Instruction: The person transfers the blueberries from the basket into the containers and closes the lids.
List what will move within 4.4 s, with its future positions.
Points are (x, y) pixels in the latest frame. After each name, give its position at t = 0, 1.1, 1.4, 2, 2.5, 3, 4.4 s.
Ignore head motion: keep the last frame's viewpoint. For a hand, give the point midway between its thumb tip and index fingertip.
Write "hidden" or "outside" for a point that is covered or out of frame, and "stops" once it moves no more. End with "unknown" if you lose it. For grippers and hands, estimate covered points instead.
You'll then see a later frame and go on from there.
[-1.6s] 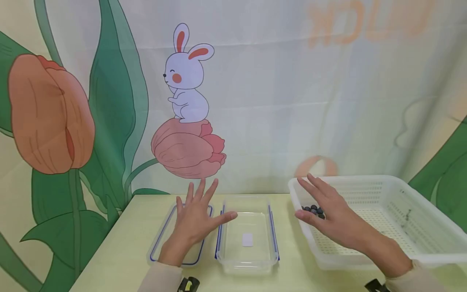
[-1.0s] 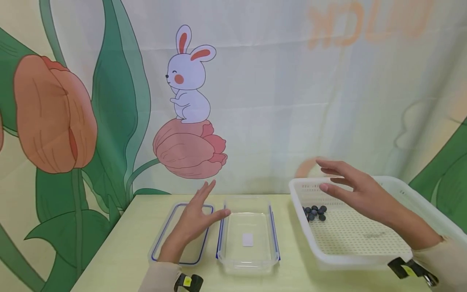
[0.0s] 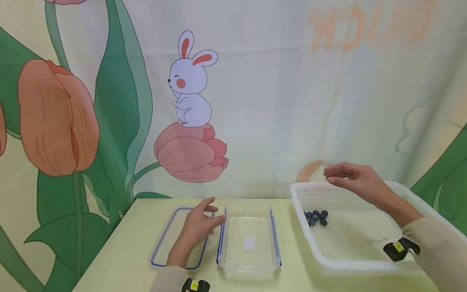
dark blueberry: (325, 213) (325, 213) (325, 213) (325, 213) (325, 212) (324, 207) (308, 179)
left hand: (222, 202) (225, 211) stops
right hand: (320, 174) (316, 190) (314, 193) (317, 202) (317, 210) (315, 203) (304, 177)

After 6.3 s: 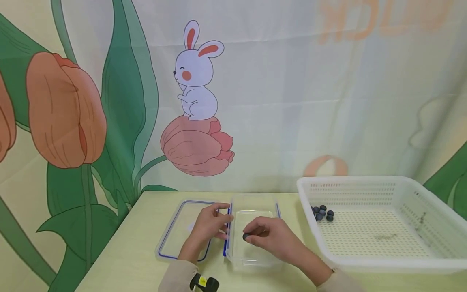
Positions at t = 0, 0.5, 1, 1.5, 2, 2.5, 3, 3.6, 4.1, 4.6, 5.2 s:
dark blueberry: (246, 236) (243, 243) (244, 254) stops
right hand: (244, 229) (241, 235) (244, 231) (250, 221) (268, 203) (284, 190) (299, 176) (312, 177) (317, 186) (319, 194) (320, 201)

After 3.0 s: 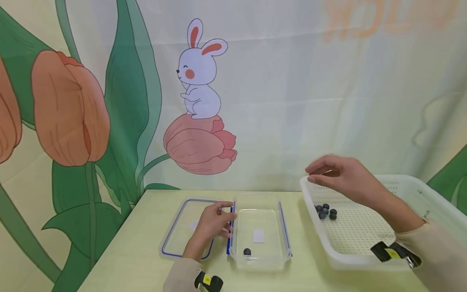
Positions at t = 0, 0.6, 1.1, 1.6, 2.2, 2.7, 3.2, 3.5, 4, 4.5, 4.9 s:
dark blueberry: (333, 212) (333, 212) (333, 212) (333, 212) (333, 212) (334, 210) (335, 206) (331, 192) (322, 178) (311, 186) (299, 196)
right hand: (303, 175) (316, 176) (320, 184) (322, 193) (323, 200) (325, 206) (326, 202) (323, 189) (318, 177) (309, 183) (296, 193)

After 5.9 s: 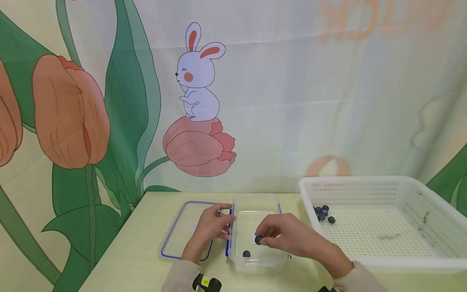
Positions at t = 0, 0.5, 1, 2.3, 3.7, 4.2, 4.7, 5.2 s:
dark blueberry: (259, 239) (257, 250) (265, 264) stops
dark blueberry: (331, 220) (331, 220) (331, 220) (331, 220) (331, 220) (330, 220) (331, 220) (329, 197)
right hand: (258, 233) (254, 244) (256, 243) (307, 194) (320, 203) (322, 212) (323, 213) (321, 193)

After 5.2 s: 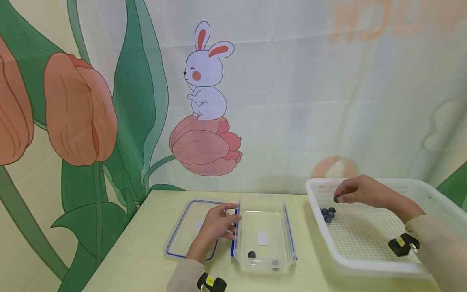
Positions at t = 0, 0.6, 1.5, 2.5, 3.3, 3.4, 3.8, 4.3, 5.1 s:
dark blueberry: (336, 199) (330, 184) (307, 205) (269, 241) (266, 267) stops
right hand: (328, 194) (324, 181) (304, 201) (268, 235) (267, 238) (268, 235) (285, 214) (309, 191) (317, 196)

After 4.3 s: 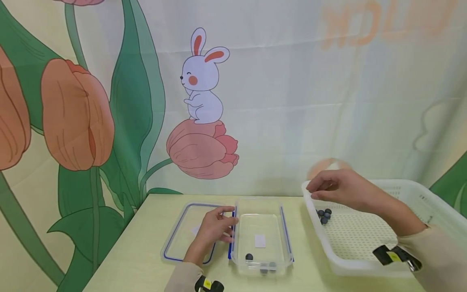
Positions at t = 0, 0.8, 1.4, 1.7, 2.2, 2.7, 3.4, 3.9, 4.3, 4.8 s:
dusty blue blueberry: (327, 216) (327, 216) (327, 216) (328, 216) (326, 216) (326, 208) (319, 187) (303, 197) (287, 210) (272, 227)
right hand: (304, 192) (313, 196) (317, 207) (319, 210) (323, 214) (319, 206) (313, 185) (298, 193) (283, 207) (268, 221)

